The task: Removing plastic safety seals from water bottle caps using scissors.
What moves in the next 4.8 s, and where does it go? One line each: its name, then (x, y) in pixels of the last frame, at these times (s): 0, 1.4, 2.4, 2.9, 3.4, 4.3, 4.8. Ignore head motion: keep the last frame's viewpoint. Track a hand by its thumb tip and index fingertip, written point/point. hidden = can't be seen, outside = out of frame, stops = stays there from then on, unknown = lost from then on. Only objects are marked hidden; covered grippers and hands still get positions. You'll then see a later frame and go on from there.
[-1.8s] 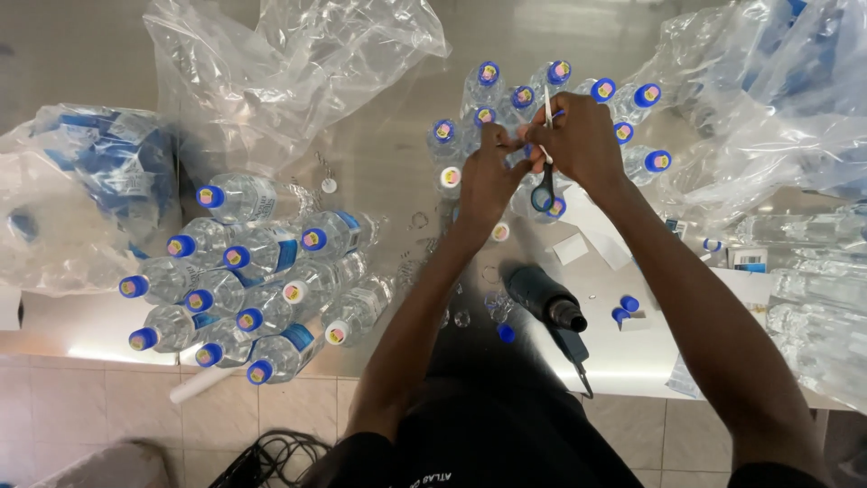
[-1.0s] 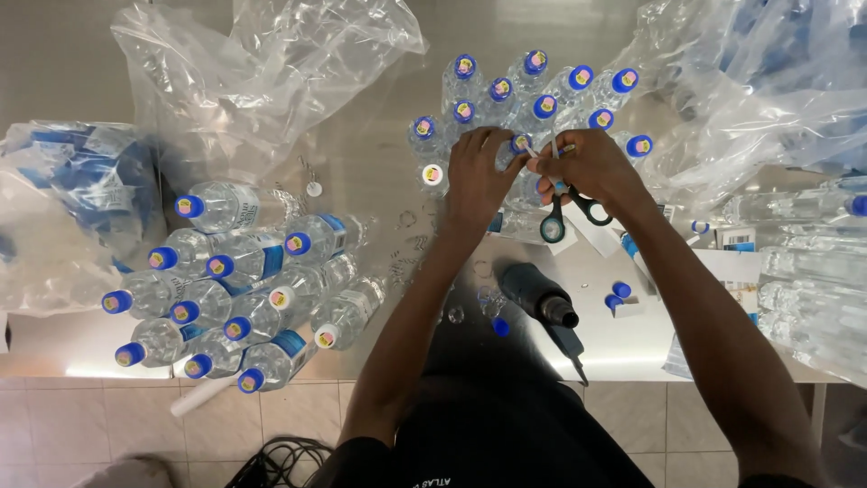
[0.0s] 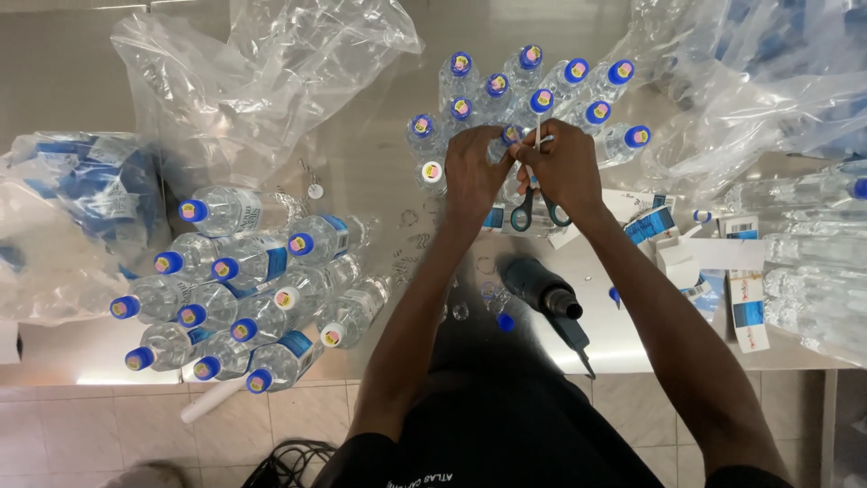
black-handled scissors: (535, 184) (555, 170) (541, 170) (541, 164) (558, 158) (549, 143) (537, 145)
blue-capped clear water bottle: (505, 149) (516, 150) (503, 166) (504, 166) (509, 165) (516, 167) (507, 164)
left hand: (517, 145)/(501, 132) (520, 143)/(508, 151) (496, 154)/(489, 158) (492, 169)/(497, 150) (513, 162)/(506, 162) (510, 124)/(516, 121) (493, 125)/(494, 120)
right hand: (522, 150)/(522, 150) (534, 138)/(535, 141) (519, 149)/(518, 150) (516, 141)/(517, 144) (512, 164)/(512, 138) (527, 165)/(528, 135) (521, 161)/(519, 141)

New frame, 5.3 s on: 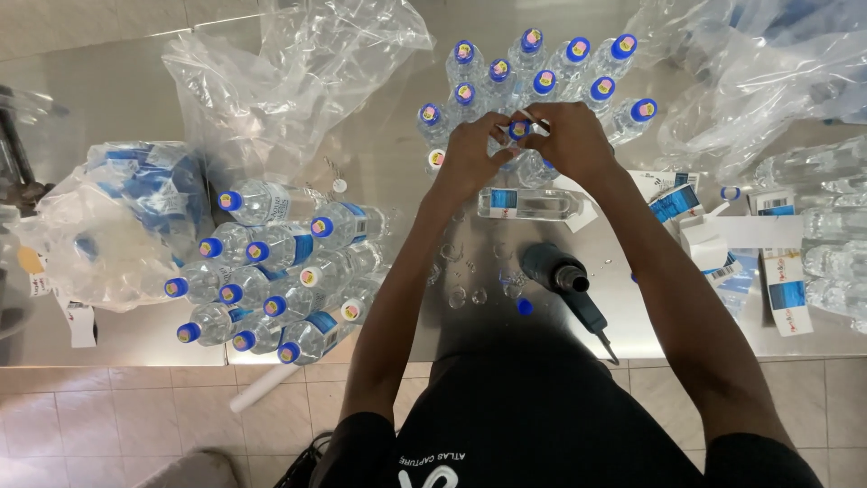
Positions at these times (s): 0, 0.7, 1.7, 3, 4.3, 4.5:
black-handled scissors: (540, 126) (545, 126) (546, 127) (552, 136) (466, 155) (464, 155)
left hand: (510, 154)/(511, 126) (512, 159)/(516, 155) (512, 134)/(514, 131) (464, 227)/(463, 228) (444, 130)/(435, 102) (445, 133)/(440, 103)
right hand: (523, 141)/(520, 122) (531, 139)/(528, 121) (527, 146)/(530, 126) (527, 130)/(524, 119) (438, 130)/(441, 132) (440, 131)/(445, 132)

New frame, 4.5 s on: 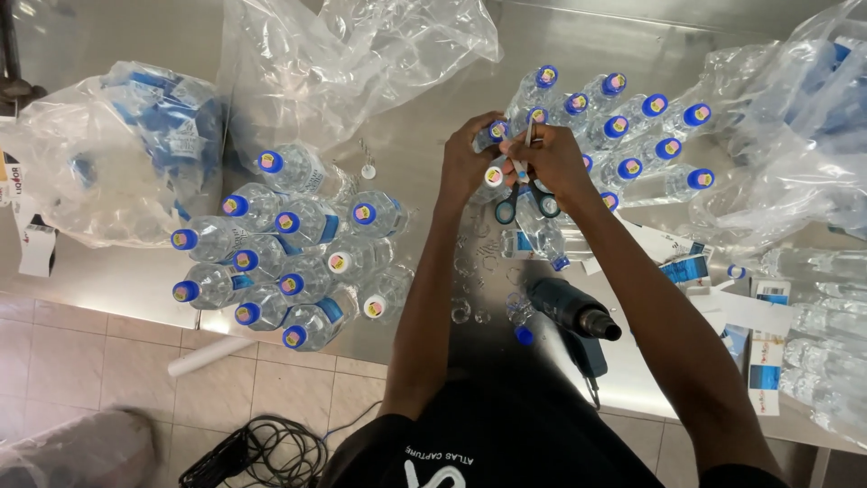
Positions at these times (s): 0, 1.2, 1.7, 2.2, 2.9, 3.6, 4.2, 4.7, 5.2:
black-handled scissors: (523, 176) (518, 173) (515, 157) (510, 150) (683, 411) (747, 464) (683, 419) (613, 180) (568, 162)
dark teal heat gun: (573, 319) (573, 319) (573, 319) (573, 319) (573, 319) (728, 365) (774, 360) stops
blue-capped clear water bottle: (490, 137) (498, 142) (501, 139) (502, 149) (497, 156) (497, 156) (497, 156) hidden hidden
left hand: (502, 148)/(506, 117) (498, 130)/(494, 124) (498, 143)/(493, 144) (490, 139)/(489, 145) (459, 179)/(466, 170) (494, 278)/(503, 271) (513, 262)/(518, 245) (534, 143)/(534, 103) (543, 127)/(532, 108)
right hand: (506, 146)/(509, 148) (500, 142)/(501, 125) (504, 148)/(508, 139) (500, 153)/(511, 146) (626, 375)/(633, 340) (711, 408)/(731, 398) (680, 376)/(659, 360) (590, 153)/(604, 143) (550, 128)/(552, 124)

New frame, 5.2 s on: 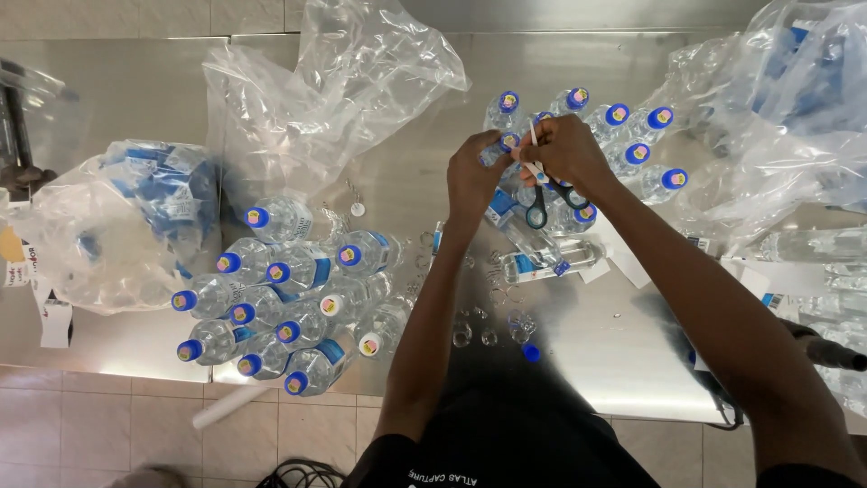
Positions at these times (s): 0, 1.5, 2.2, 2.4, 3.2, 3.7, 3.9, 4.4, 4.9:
black-handled scissors: (542, 183) (548, 188) (534, 203) (529, 202) (537, 199) (546, 177) (543, 173) (528, 156) (523, 151)
blue-capped clear water bottle: (500, 153) (506, 168) (503, 172) (502, 173) (501, 174) (503, 176) (500, 168) stops
left hand: (515, 152)/(502, 136) (507, 146)/(501, 145) (495, 156)/(493, 167) (499, 157)/(492, 162) (484, 179)/(498, 159) (495, 170)/(499, 166) (509, 181)/(508, 175) (508, 173)/(502, 172) (514, 185)/(506, 181)
right hand: (519, 153)/(522, 149) (521, 152)/(517, 144) (518, 163)/(509, 160) (516, 161)/(509, 158) (512, 158)/(511, 153) (507, 176)/(510, 150) (508, 164)/(509, 146) (516, 162)/(515, 145) (504, 167)/(513, 155)

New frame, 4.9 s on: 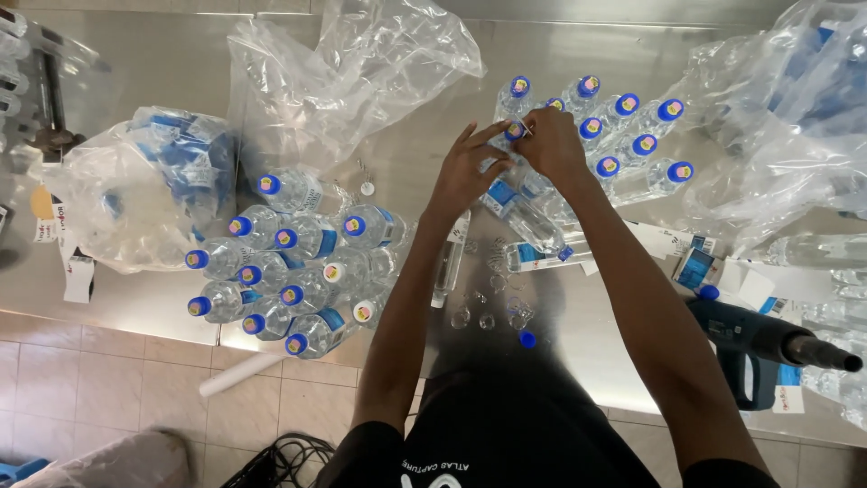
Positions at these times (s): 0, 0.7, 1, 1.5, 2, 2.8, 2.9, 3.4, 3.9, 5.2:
black-handled scissors: (528, 131) (538, 116) (535, 110) hidden hidden (538, 137) (538, 137) (533, 135) (535, 137) (557, 113)
left hand: (517, 163)/(509, 159) (511, 153)/(520, 127) (506, 154)/(520, 128) (510, 141)/(510, 135) (501, 145)/(508, 132) (460, 127)/(465, 118) (449, 126)/(456, 116) (509, 156)/(513, 132) (507, 153)/(510, 130) (502, 104)/(498, 89)
right hand: (508, 147)/(518, 136) (531, 121)/(525, 124) (529, 120)/(526, 119) (508, 146)/(509, 117) (521, 146)/(505, 109) (515, 146)/(515, 122) (515, 150)/(515, 128) (523, 149)/(522, 130) (520, 154)/(525, 142) (529, 98)/(543, 99)

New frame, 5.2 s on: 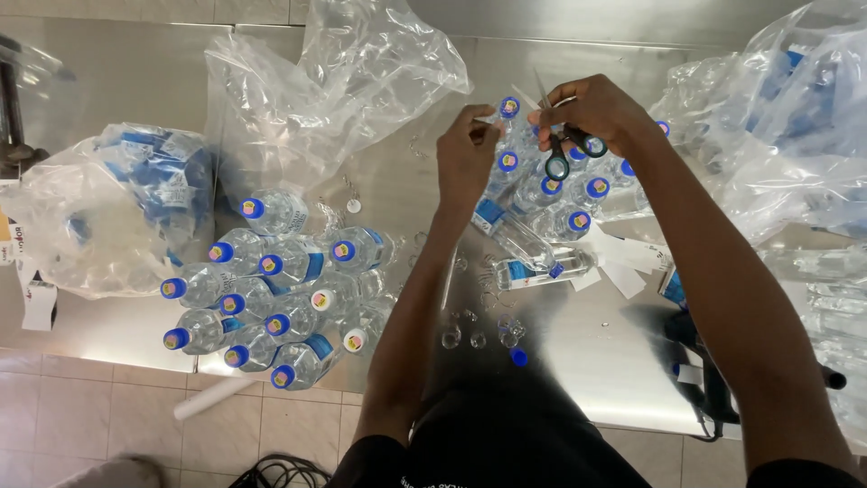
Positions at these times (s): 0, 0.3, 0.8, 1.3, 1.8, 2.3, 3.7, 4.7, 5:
black-handled scissors: (555, 136) (558, 133) (546, 140) (563, 102) (536, 118) (538, 124) (568, 113) (620, 143) (614, 143)
left hand: (499, 126)/(494, 110) (532, 124)/(493, 97) (520, 123)/(505, 109) (517, 120)/(506, 101) (499, 102)/(495, 114) (484, 114)/(489, 126) (517, 71)/(507, 67) (585, 121)/(572, 95) (584, 119)/(572, 105)
right hand: (528, 120)/(541, 121) (535, 124)/(544, 114) (528, 123)/(533, 122) (536, 79)/(543, 74) (511, 112)/(516, 110) (516, 112)/(534, 119) (560, 68)/(547, 82) (608, 122)/(610, 129) (603, 122)/(603, 128)

